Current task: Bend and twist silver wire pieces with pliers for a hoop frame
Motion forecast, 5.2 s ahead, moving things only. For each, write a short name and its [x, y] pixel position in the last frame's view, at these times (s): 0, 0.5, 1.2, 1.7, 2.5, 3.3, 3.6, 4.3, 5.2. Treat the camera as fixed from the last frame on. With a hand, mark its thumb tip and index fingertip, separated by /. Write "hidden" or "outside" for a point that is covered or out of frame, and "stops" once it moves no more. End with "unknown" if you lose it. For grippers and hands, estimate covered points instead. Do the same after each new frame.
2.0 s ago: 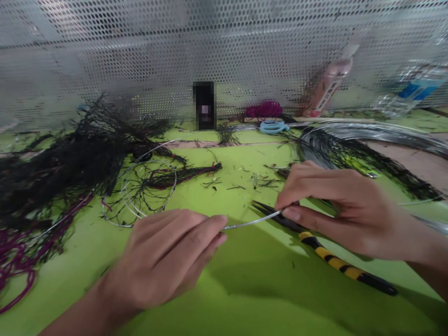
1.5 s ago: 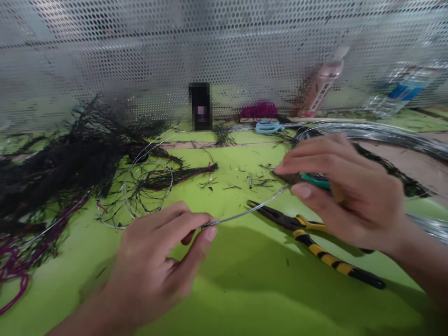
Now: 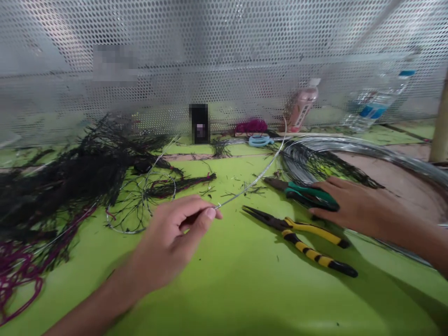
silver wire hoop: [249, 188] [244, 149] [234, 138] [227, 135] [243, 158] [246, 139] [261, 152] hidden [263, 131]
green-handled combination pliers: [302, 193] [293, 182] [237, 146] [216, 164] [218, 166] [224, 169] [237, 183] [250, 199] [246, 184]
left hand: [215, 212]/[220, 224] [195, 178]/[206, 203] [172, 165]/[194, 203] [167, 163]/[175, 213] [178, 187]/[185, 227] [165, 171]/[159, 218] [171, 183]/[164, 225] [189, 224]/[205, 219] [188, 173]/[194, 229]
right hand: [313, 203]/[319, 193] [304, 190]/[306, 184] [218, 164]/[211, 151] [213, 164]/[202, 134] [208, 157]/[200, 129] [223, 169]/[213, 145] [237, 187]/[226, 161] [249, 195]/[235, 175] [234, 189]/[224, 168]

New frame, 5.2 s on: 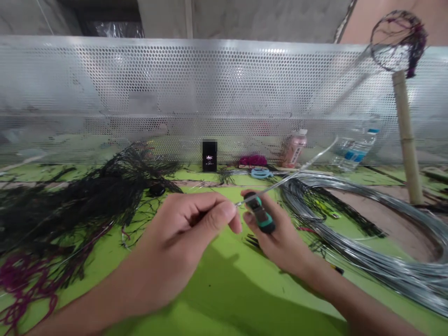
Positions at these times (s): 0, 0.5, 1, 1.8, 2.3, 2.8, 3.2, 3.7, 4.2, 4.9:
silver wire hoop: [277, 185] [277, 187] [285, 195] [295, 208] [301, 214] [295, 202] [293, 193] [291, 202] [288, 200] [284, 187]
green-handled combination pliers: [259, 212] [248, 206] [242, 202] [242, 205] [236, 208] [237, 202] [243, 201] [244, 205] stops
left hand: [239, 203]/[234, 238] [232, 205]/[225, 249] [234, 215]/[227, 262] [252, 226]/[223, 278] [246, 233]/[217, 285] [239, 230]/[228, 273] [240, 218]/[240, 256] [238, 227]/[238, 264] [241, 222]/[234, 269] [231, 215]/[231, 253]
right hand: [248, 216]/[242, 198] [239, 203]/[230, 179] [233, 198]/[225, 177] [226, 196]/[219, 175] [217, 196]/[205, 173] [221, 189]/[212, 174] [232, 198]/[224, 180] [232, 201]/[226, 186] [232, 202]/[224, 186] [238, 203]/[234, 193]

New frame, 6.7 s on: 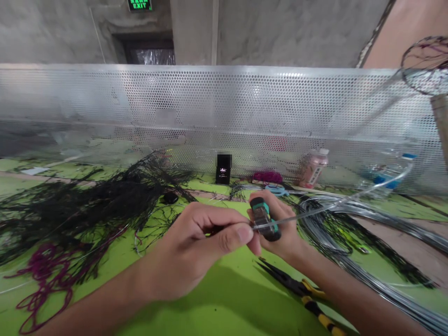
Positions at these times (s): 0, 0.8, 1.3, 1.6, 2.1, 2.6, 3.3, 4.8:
silver wire hoop: [311, 213] [292, 207] [306, 235] [304, 246] [306, 250] [307, 253] [311, 241] hidden
green-handled combination pliers: [263, 220] [291, 242] [318, 279] [342, 279] [413, 279] [413, 290] [423, 280] [319, 204]
left hand: [257, 229]/[257, 260] [254, 220]/[253, 248] [265, 239]/[262, 251] [270, 259]/[274, 253] [265, 256]/[279, 251] [290, 259]/[283, 256] [264, 241]/[276, 239] unknown
right hand: [252, 218]/[249, 205] [308, 248]/[286, 229] [306, 269]/[292, 254] unknown

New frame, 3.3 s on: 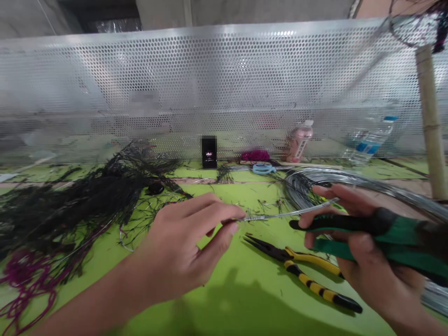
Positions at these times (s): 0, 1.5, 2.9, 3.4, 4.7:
silver wire hoop: [280, 216] hidden [292, 221] [285, 215] [287, 190]
green-handled combination pliers: [382, 238] [282, 176] [300, 270] [280, 265] [270, 200]
right hand: [349, 232]/[335, 189] [255, 191]/[236, 189] [275, 287]/[268, 263] [262, 274]/[260, 272] [256, 203]/[248, 183]

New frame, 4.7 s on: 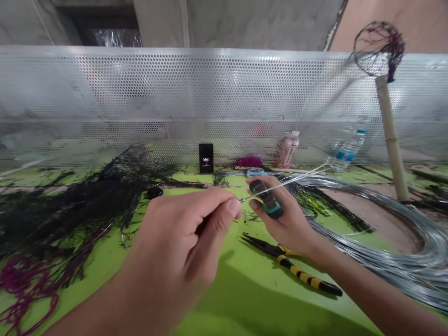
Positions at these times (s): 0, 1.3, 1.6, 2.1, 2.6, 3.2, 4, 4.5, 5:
silver wire hoop: [280, 185] [267, 192] [269, 187] [263, 171] [285, 192] [275, 186] [288, 195] [321, 225] [322, 237]
green-handled combination pliers: [266, 199] [237, 191] [237, 195] [239, 205] [255, 227] [254, 230] [261, 226] [266, 235] [268, 234]
left hand: [235, 205]/[236, 220] [224, 206]/[222, 241] [226, 202]/[221, 232] [224, 190]/[223, 210] [235, 213]/[236, 218] [232, 207]/[235, 211] [244, 220]/[246, 224] [260, 259]/[282, 241] [323, 285]/[300, 236]
right hand: [254, 202]/[248, 185] [229, 190]/[221, 175] [228, 200]/[223, 182] [234, 212]/[234, 209] [243, 229]/[242, 222] [237, 236]/[243, 241] [245, 230]/[243, 229] [244, 240]/[242, 215] [252, 232]/[247, 214]

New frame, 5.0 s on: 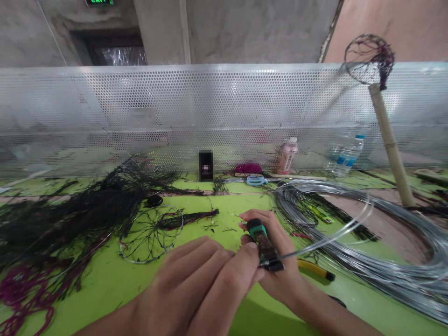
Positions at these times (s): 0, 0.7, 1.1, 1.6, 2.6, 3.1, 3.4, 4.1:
silver wire hoop: [308, 248] [284, 206] [259, 187] [258, 187] [266, 206] [263, 193] stops
green-handled combination pliers: [264, 244] [257, 244] [248, 228] [252, 229] [248, 206] [243, 207] [239, 215] [239, 223]
left hand: [309, 297]/[287, 247] [230, 234]/[238, 227] [223, 205]/[232, 196] [229, 208]/[233, 214] [212, 216]/[218, 211] [205, 210]/[217, 208] [205, 213]/[216, 211] [209, 213]/[222, 211]
right hand: [249, 242]/[242, 223] [246, 251]/[245, 245] [233, 236]/[227, 226] [237, 234]/[232, 225] [242, 210]/[234, 194] [239, 212]/[230, 195] [231, 220]/[228, 210] [228, 229]/[232, 228]

